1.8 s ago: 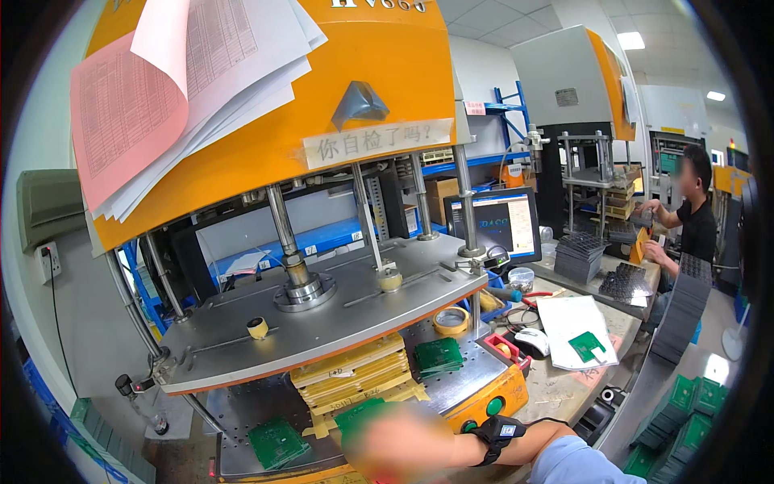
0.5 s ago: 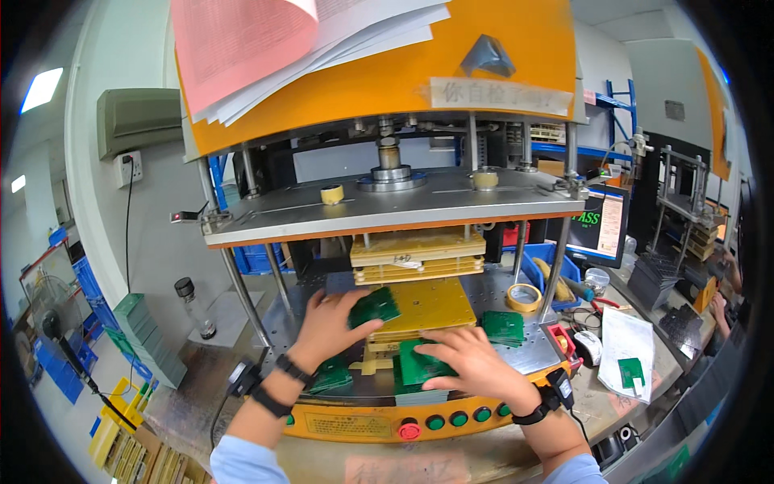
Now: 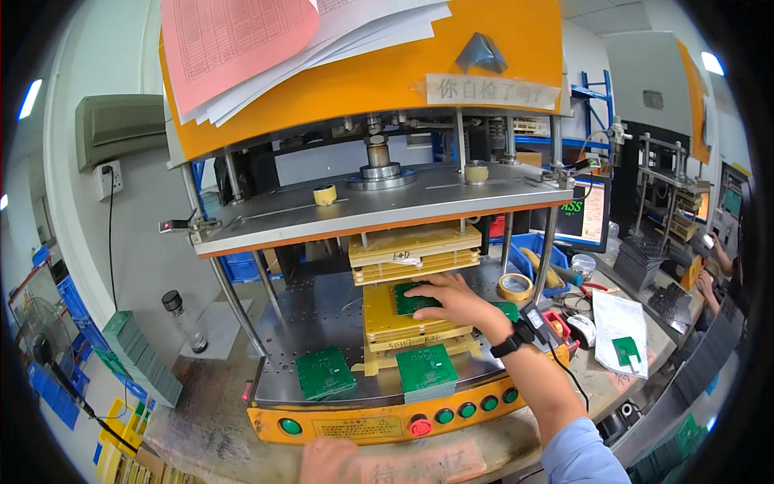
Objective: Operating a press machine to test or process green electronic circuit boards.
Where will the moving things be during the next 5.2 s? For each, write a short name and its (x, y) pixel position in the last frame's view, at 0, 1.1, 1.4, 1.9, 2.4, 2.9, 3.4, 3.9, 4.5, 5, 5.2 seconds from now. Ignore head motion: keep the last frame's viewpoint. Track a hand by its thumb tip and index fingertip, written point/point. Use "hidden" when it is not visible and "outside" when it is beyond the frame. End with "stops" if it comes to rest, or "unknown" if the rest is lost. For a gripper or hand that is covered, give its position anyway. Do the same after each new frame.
green circuit board: (415, 298) (421, 296) (421, 296) (421, 296) (421, 296) (421, 296) (421, 296) (419, 291) (331, 368) (319, 365) (319, 365)
green circuit board: (426, 367) (426, 367) (426, 367) (426, 367) (426, 367) (426, 367) (426, 367) (426, 367) (421, 369) (422, 335) (416, 299)
left hand: (357, 464)/(351, 448) (324, 460)/(310, 447) (319, 439)/(297, 415) (355, 389)/(329, 337) (337, 396)/(331, 339) (410, 318)/(393, 285) (386, 308)/(376, 278) (415, 310)/(409, 279) (339, 384)/(323, 352) (348, 456)/(343, 440) (365, 475)/(362, 472)
right hand: (415, 320)/(409, 296) (415, 415)/(412, 380) (420, 421)/(416, 395) (422, 418)/(420, 395) (421, 418)/(419, 395) (420, 393)/(419, 371) (420, 390)/(419, 369) (417, 394)/(416, 373) (419, 393)/(414, 358) (420, 362)/(413, 327) (412, 321)/(405, 294)

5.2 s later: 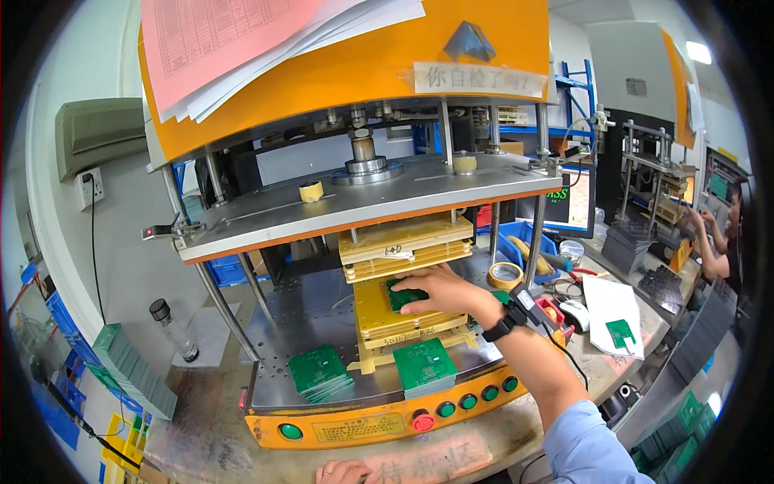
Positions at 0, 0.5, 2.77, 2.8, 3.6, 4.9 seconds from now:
green circuit board: (408, 293) (402, 293) (408, 291) (408, 291) (319, 369) (316, 366)
green circuit board: (424, 363) (424, 363) (424, 363) (424, 363) (421, 365) (405, 294)
left hand: (369, 475)/(366, 472) (368, 472)/(362, 468) (366, 380)/(359, 372) (378, 358)/(371, 350) (325, 393)/(308, 363) (357, 467)/(353, 462)
right hand: (404, 316)/(395, 288) (399, 313)/(391, 290) (409, 406)/(418, 389) (410, 406)/(419, 389) (423, 390)/(413, 352) (406, 316)/(396, 292)

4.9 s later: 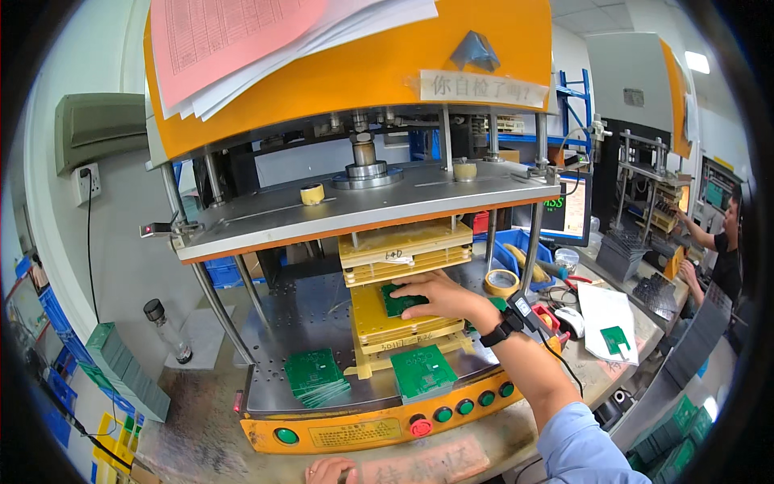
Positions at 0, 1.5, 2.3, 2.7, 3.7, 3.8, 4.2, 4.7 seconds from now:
green circuit board: (403, 299) hidden hidden (314, 372) stops
green circuit board: (422, 369) (422, 369) (422, 369) (422, 369) (419, 306) (409, 301) (398, 297) (401, 297)
left hand: (354, 471)/(349, 467) (323, 463)/(319, 462) (321, 465)/(315, 465) (353, 386)/(345, 377) (318, 409)/(303, 374) (327, 434)/(319, 415) (344, 471)/(337, 462) (347, 472)/(339, 466)
right hand: (404, 321)/(393, 296) (409, 414)/(412, 395) (403, 416)/(409, 397) (414, 394)/(407, 357) (414, 332)/(407, 302) (405, 325)/(399, 298) (398, 319)/(391, 292) (399, 320)/(391, 293)

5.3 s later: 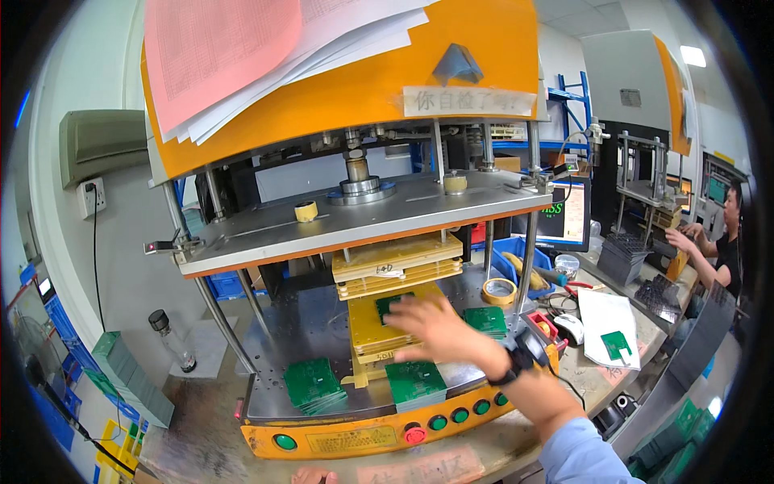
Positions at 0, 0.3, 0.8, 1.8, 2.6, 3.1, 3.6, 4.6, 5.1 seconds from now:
green circuit board: (394, 307) (394, 307) (394, 307) (394, 307) (313, 382) stops
green circuit board: (415, 379) (415, 379) (415, 379) (415, 379) (411, 379) (400, 328) (393, 309) (401, 312) (401, 312)
left hand: (332, 477)/(327, 474) (316, 469)/(301, 462) (323, 472)/(318, 471) (351, 407)/(345, 396) (316, 402)/(301, 371) outside/(347, 478) (352, 481)/(345, 476) (318, 470)/(305, 468) (322, 471)/(318, 471)
right hand: (393, 362)/(386, 325) (400, 421)/(402, 398) (396, 421)/(404, 401) (400, 422)/(406, 402) (415, 399)/(408, 368) (406, 355)/(395, 322) (397, 328)/(389, 307) (401, 424)/(406, 404) (398, 424)/(412, 411)

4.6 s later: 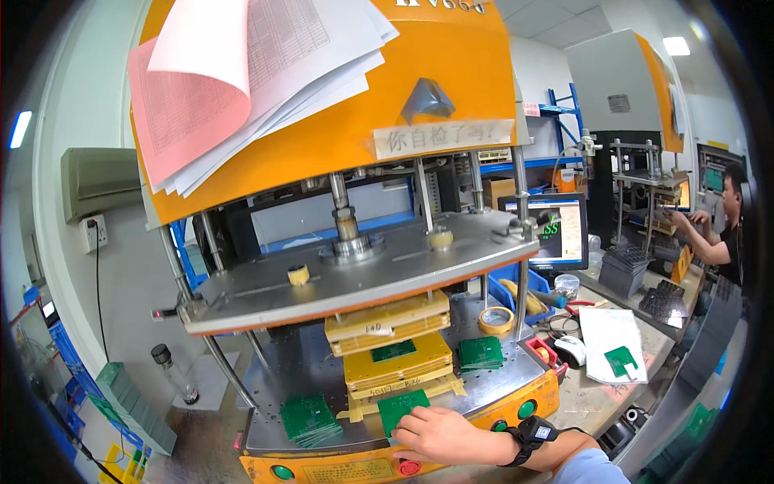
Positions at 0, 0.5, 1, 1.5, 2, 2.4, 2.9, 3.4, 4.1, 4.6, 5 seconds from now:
green circuit board: (393, 351) (393, 351) (393, 351) (393, 351) (378, 342) (306, 417) stops
green circuit board: (403, 410) (403, 410) (403, 410) (403, 410) (403, 410) (407, 367) (390, 342) (390, 342) hidden hidden hidden
left hand: outside outside outside (352, 404)/(344, 400) (384, 356)/(371, 327) (315, 448)/(301, 420) outside outside outside stops
right hand: (397, 454)/(401, 435) (393, 454)/(406, 441) (393, 455)/(402, 439) (409, 442)/(394, 401) (405, 438)/(395, 403) (411, 392)/(402, 364) (392, 360)/(384, 340) (392, 361)/(386, 345) (397, 450)/(408, 435) (393, 449)/(404, 434) (390, 451)/(399, 436)

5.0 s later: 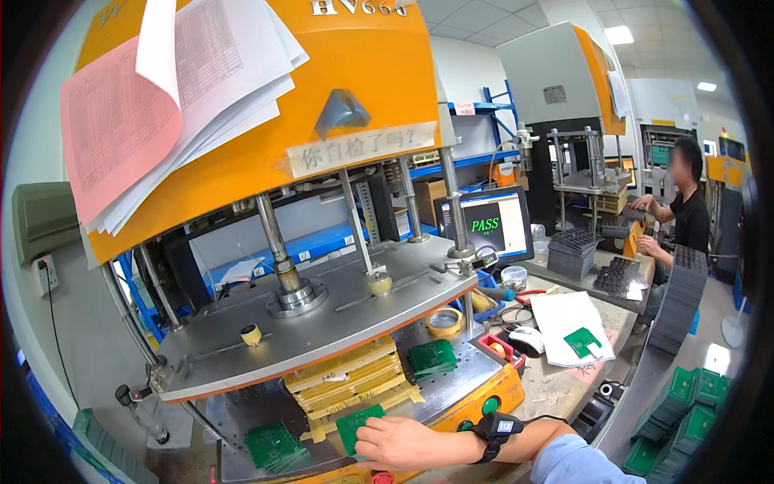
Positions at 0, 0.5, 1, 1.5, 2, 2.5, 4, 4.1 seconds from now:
green circuit board: hidden (341, 359) (328, 357) (274, 443) stops
green circuit board: (360, 427) (360, 427) (360, 427) (352, 363) (341, 358) (340, 359) hidden hidden
left hand: outside (325, 420)/(316, 418) (337, 376)/(314, 347) outside/(274, 473) outside outside outside outside
right hand: (362, 465)/(367, 449) (380, 455)/(353, 412) (373, 453)/(351, 418) (359, 387)/(346, 360) (349, 378)/(336, 357) (350, 377)/(337, 360) (359, 473)/(360, 454) (359, 473)/(360, 455)

